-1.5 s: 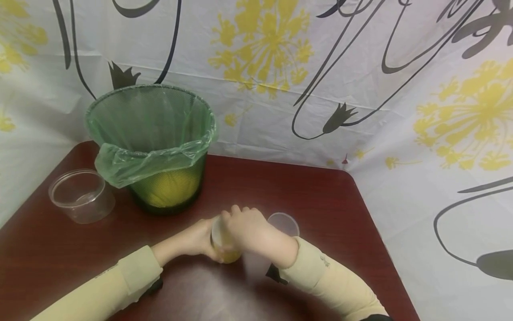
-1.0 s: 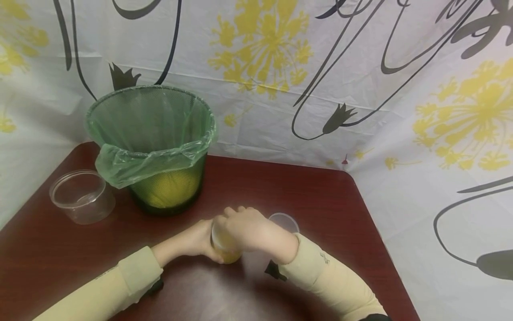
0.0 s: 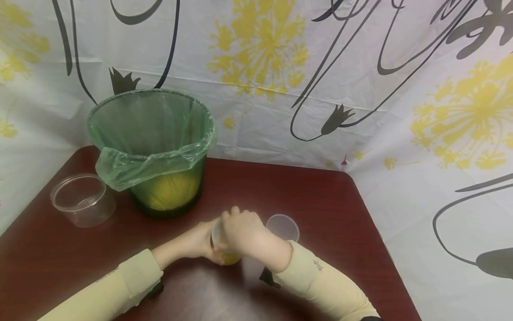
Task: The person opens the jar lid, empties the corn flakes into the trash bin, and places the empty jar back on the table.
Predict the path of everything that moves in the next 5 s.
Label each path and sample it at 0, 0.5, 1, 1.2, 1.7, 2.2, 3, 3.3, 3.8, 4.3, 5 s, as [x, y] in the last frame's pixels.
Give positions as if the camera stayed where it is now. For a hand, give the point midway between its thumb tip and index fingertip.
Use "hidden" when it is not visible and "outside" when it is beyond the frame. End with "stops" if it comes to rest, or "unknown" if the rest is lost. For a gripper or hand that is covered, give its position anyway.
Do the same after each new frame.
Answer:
translucent round jar lid: [227, 232] [227, 232] [226, 232] [226, 232] [227, 231] [226, 231] [226, 231] [226, 232] [226, 232] [228, 232] [237, 213]
right hand: [227, 234] [226, 239] [225, 244] [222, 244] [226, 227] [229, 232] [227, 240] [227, 241] [226, 244] [223, 248] [232, 216]

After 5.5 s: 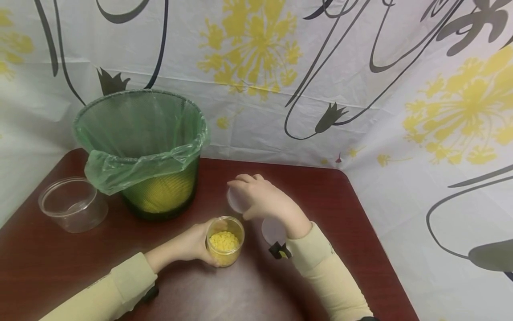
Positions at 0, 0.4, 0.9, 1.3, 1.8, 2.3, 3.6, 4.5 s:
clear plastic corn flake jar: [224, 242] [225, 241] [225, 241] [225, 241] [225, 241] [225, 241] [219, 242] [202, 243]
translucent round jar lid: [240, 198] [243, 197] [245, 198] [247, 202] [248, 206] [247, 210] stops
left hand: [228, 244] [228, 245] [227, 245] [228, 245] [228, 244] [228, 244] [223, 245] [206, 246]
right hand: [241, 200] [245, 196] [247, 196] [250, 200] [251, 204] stops

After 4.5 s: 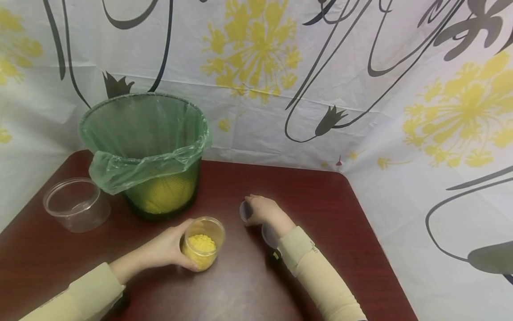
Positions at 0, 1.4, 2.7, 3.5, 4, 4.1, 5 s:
clear plastic corn flake jar: [203, 243] [177, 219] [159, 197] [136, 171] [113, 146] [107, 139] [91, 97]
left hand: [207, 246] [179, 221] [161, 204] [139, 178] [111, 148] [108, 143] [95, 100]
right hand: [249, 209] [222, 154] [203, 143] stops

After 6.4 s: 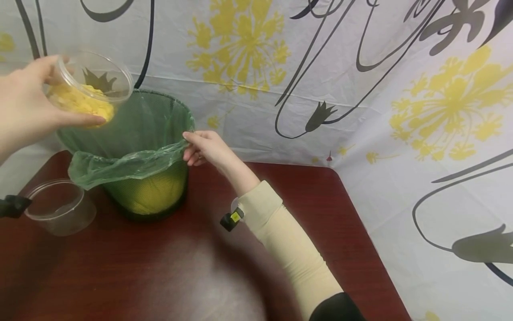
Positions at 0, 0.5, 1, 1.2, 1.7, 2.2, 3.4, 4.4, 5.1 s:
left hand: [89, 103] [85, 90] [86, 92] [84, 92] [83, 91] stops

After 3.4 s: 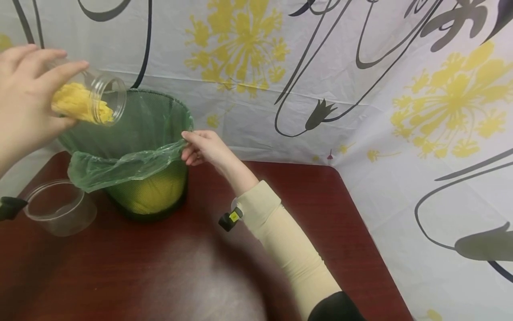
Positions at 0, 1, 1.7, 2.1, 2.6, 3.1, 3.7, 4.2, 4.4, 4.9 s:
clear plastic corn flake jar: [85, 92] [84, 93] [85, 91] [85, 89] [85, 86] [87, 86] [92, 89] [94, 91] [96, 93] [96, 95]
left hand: [82, 91] [78, 89] [79, 89] [80, 90] [80, 87] [80, 86] [89, 85] [93, 91] stops

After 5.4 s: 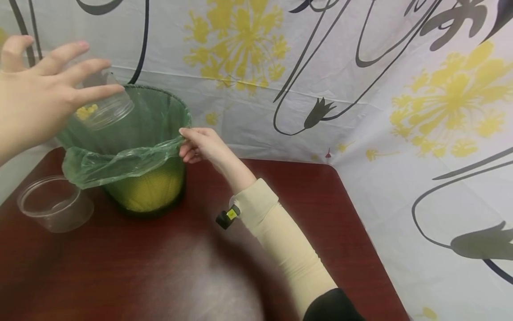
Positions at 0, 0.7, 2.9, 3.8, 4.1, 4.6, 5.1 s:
clear plastic corn flake jar: [94, 91] [95, 95] [81, 99] [79, 98] [90, 96] [85, 99] [74, 102]
left hand: [92, 87] [89, 92] [87, 96] [83, 93] [92, 96] [87, 97] [79, 102]

